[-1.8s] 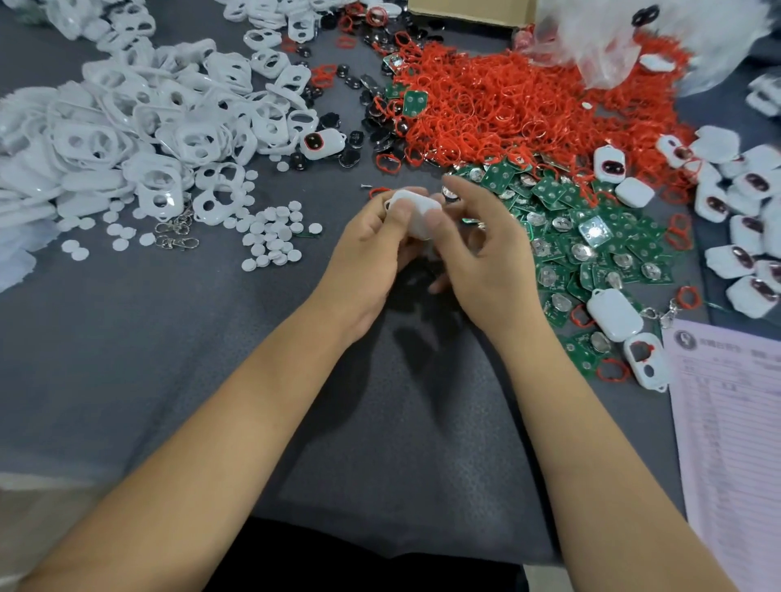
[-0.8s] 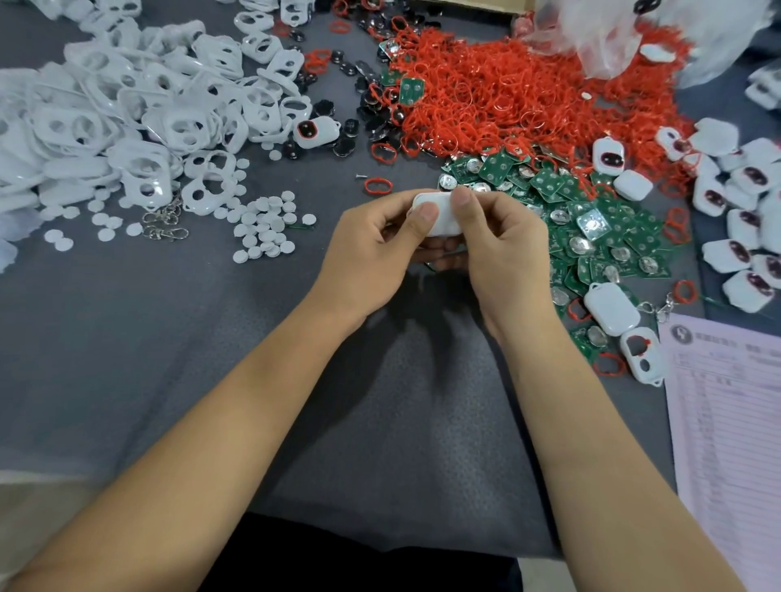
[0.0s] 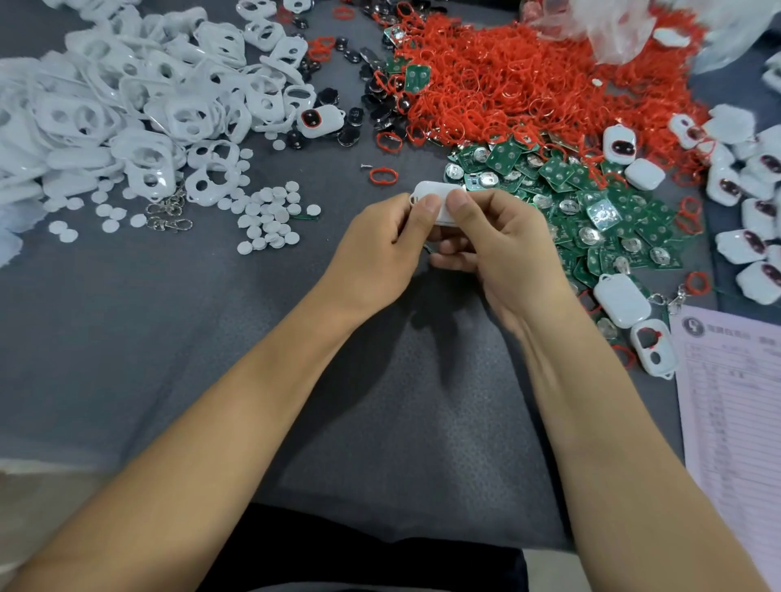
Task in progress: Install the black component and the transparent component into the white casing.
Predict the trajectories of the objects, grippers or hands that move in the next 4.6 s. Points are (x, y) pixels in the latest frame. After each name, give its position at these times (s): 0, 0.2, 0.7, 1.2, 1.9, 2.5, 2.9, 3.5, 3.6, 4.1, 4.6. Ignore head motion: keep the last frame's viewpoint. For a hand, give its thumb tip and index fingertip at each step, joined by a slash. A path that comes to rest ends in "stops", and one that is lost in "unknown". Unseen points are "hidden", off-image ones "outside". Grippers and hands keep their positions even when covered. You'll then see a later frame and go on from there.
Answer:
assembled white casing with black face: (438, 203) (437, 198) (443, 196) (444, 192) (453, 207) (441, 211) (436, 204) (447, 204) (450, 207) (487, 207) (681, 259)
left hand: (427, 197)/(425, 230) (429, 193)/(441, 230) (420, 184)/(430, 180) (432, 200)/(444, 165) (438, 203)/(448, 216) (425, 202)/(441, 194) (421, 195)/(432, 189) (437, 214)/(447, 184) (444, 214)/(451, 185) (445, 225)/(461, 202) (649, 265)/(654, 257)
right hand: (454, 197)/(445, 210) (454, 193)/(447, 211) (465, 188)/(455, 191) (464, 189)/(451, 176) (468, 202)/(455, 180) (454, 204)/(441, 190) (443, 210)/(435, 186) (445, 211)/(439, 194) (449, 211)/(441, 198) (493, 210)/(486, 208) (695, 266)/(690, 264)

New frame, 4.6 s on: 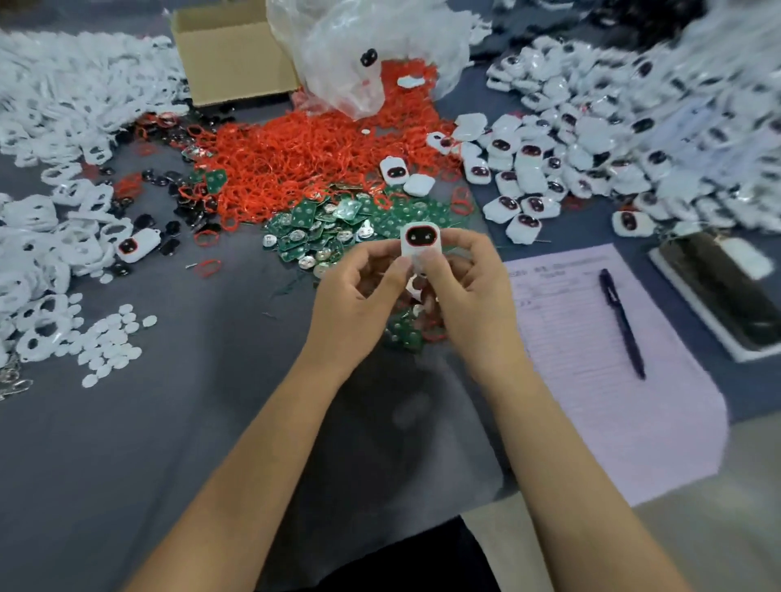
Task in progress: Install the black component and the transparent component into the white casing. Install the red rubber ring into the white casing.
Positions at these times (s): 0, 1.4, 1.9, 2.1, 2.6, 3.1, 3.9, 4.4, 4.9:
white front shell with two holes: (39, 338) (39, 338) (28, 344) outside outside outside outside outside outside
left hand: (403, 258)/(408, 250) outside outside outside outside outside outside outside outside
right hand: (426, 247)/(431, 245) (28, 376)/(30, 384) (34, 358)/(48, 340) outside outside outside outside outside outside

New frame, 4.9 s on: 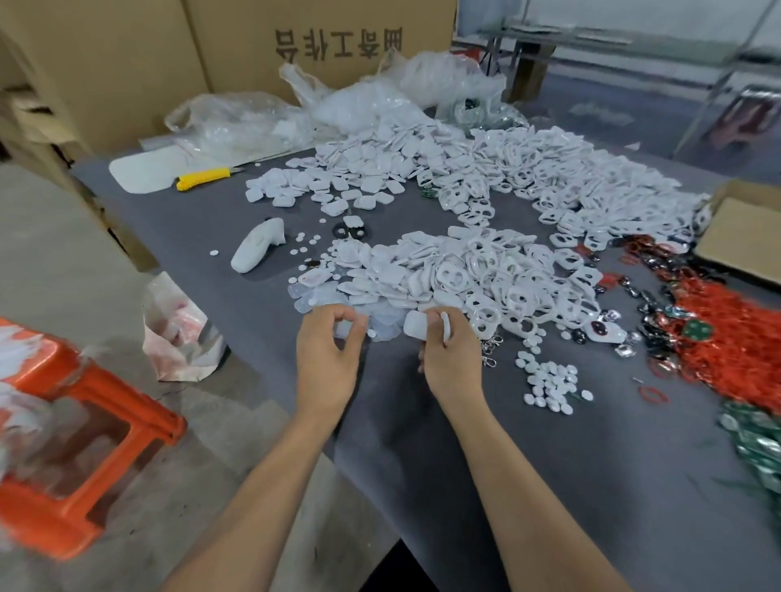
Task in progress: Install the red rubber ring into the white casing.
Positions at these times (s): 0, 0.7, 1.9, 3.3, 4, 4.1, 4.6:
white front shell with two holes: (444, 327) (579, 388) outside (745, 514) (733, 518) (754, 523) (758, 528)
white back cover: (417, 325) (541, 365) (728, 495) (690, 484) (682, 500) (702, 506) (683, 527)
transparent plastic insert: (345, 328) (510, 375) (667, 470) (647, 491) (642, 480) (632, 502) (632, 502)
left hand: (364, 317)/(359, 319) (504, 366)/(509, 362) (653, 462)/(655, 457) (644, 470)/(653, 467) (630, 457)/(643, 443) (628, 470)/(637, 449) (647, 464)/(644, 459)
right hand: (434, 313)/(423, 317) (556, 360)/(553, 359) (739, 491)/(734, 486) (709, 485)/(708, 475) (707, 495)/(709, 481) (728, 499)/(722, 487) (722, 513)/(737, 485)

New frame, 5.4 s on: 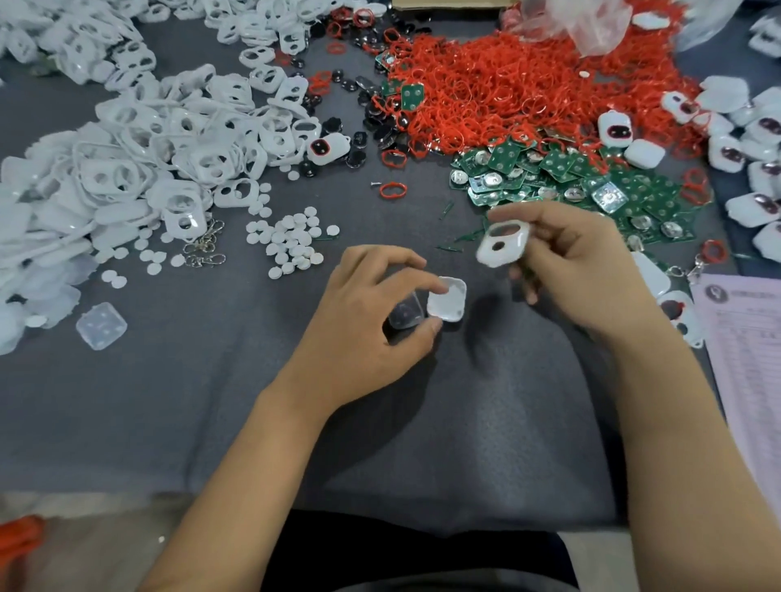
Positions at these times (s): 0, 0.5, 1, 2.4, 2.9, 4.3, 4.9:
white front shell with two holes: (503, 243) (480, 236) (490, 281) (479, 305) stops
white back cover: (447, 299) (437, 303) (436, 314) stops
red rubber ring: (393, 190) (393, 190) (393, 190) (394, 190) (388, 144) (401, 159) (379, 205)
black oval component: hidden hidden hidden hidden hidden (395, 160) (403, 191)
left hand: (432, 317)/(435, 287) (435, 323)/(427, 304) (395, 297)/(402, 271) (393, 192)/(390, 172) (376, 131)/(374, 144) (387, 134)/(390, 144) (265, 269)/(257, 243)
right hand: (519, 246)/(490, 220) (498, 251)/(496, 214) (474, 270)/(481, 258) (468, 221)/(463, 211) (395, 151)/(401, 146) (402, 165)/(407, 121) (378, 216)/(374, 206)

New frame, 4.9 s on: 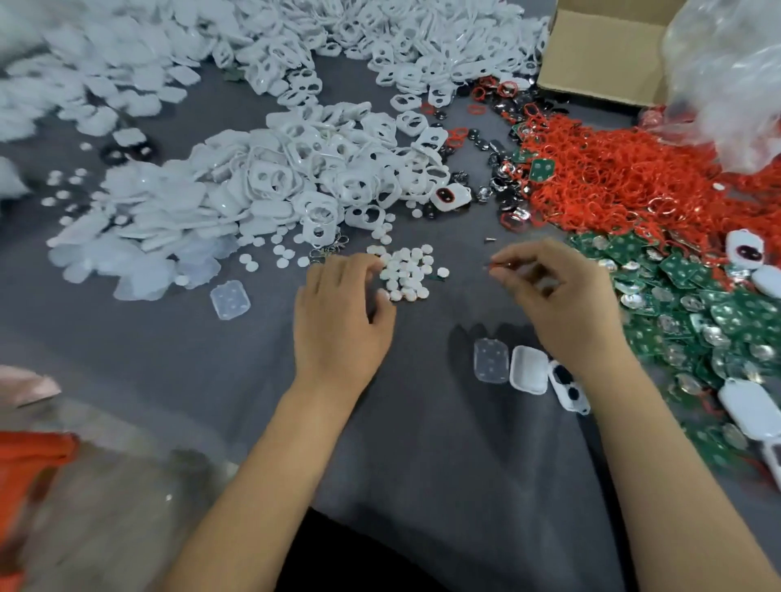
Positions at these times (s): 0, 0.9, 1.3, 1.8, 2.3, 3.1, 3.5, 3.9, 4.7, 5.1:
red rubber ring: (500, 265) (539, 312) (544, 326) (548, 345) (560, 365) (560, 365) (560, 365) (560, 365) (560, 365) (569, 356)
black oval component: (520, 254) (526, 310) (534, 326) (539, 346) (546, 357) stops
small white round button: hidden (414, 313) (497, 325) hidden hidden hidden hidden hidden (503, 321) (503, 321)
green circuit board: hidden hidden hidden hidden hidden hidden (607, 341) (585, 344) (626, 367) (629, 379)
left hand: (377, 291)/(378, 267) (410, 318)/(408, 313) (491, 324)/(498, 322) (520, 369)/(527, 368) (513, 312)/(512, 297) (531, 335)/(544, 334) (554, 343)/(568, 315) (552, 348)/(571, 313) (485, 350)/(453, 366) (492, 340)/(457, 372)
right hand: (494, 273)/(496, 264) (542, 310)/(532, 304) (551, 322)/(541, 318) (560, 345)/(549, 341) (590, 349)/(583, 344) (666, 347)/(657, 337) (608, 346)/(598, 341) (590, 352)/(585, 335) (626, 363)/(615, 343) (570, 374)/(568, 363)

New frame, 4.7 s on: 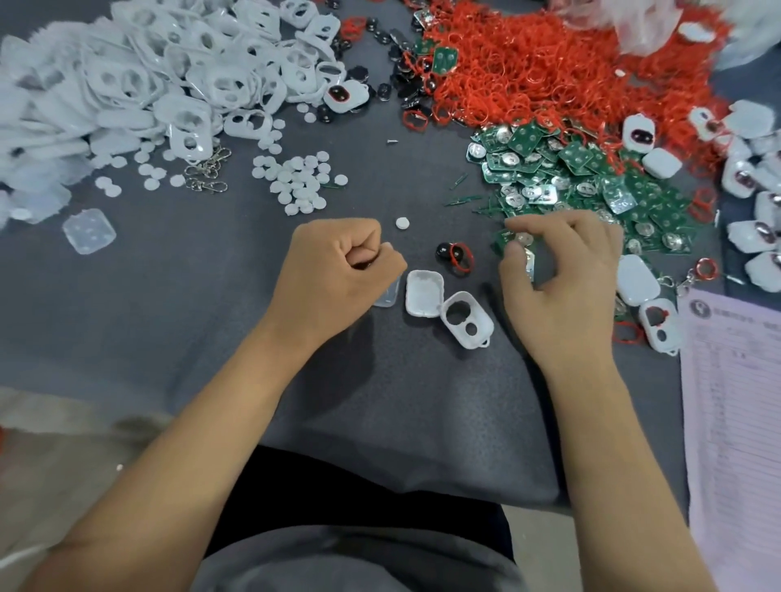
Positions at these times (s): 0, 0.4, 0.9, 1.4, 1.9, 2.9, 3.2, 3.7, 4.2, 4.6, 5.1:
white front shell with two holes: (467, 320) (467, 320) (467, 320) (467, 320) (467, 320) (381, 205) (413, 231) (429, 234) (424, 243) (422, 253) (420, 253)
red rubber ring: (461, 258) (470, 250) (473, 241) (476, 241) (479, 239) (460, 241) (435, 231) (440, 229) (433, 237) (434, 245) (430, 247)
green circuit board: (515, 248) (517, 259) (519, 273) (519, 273) (519, 273) hidden hidden hidden hidden hidden hidden
left hand: (383, 252)/(343, 266) (386, 239)/(347, 272) (421, 310)/(427, 256) (464, 354)/(445, 272) (482, 358)/(461, 281) (385, 214)/(392, 199) (411, 241)/(420, 216) (407, 235)/(428, 233) (413, 243)/(432, 237) (416, 241)/(428, 257) (418, 240)/(430, 254)
right hand: (520, 248)/(510, 230) (473, 268)/(470, 258) (476, 259)/(477, 250) (481, 262)/(482, 252) (479, 251)/(485, 249) (461, 259)/(464, 232) (443, 247)/(446, 221) (447, 246)/(456, 227) (444, 251)/(447, 231) (439, 266)/(438, 243) (441, 259)/(442, 232)

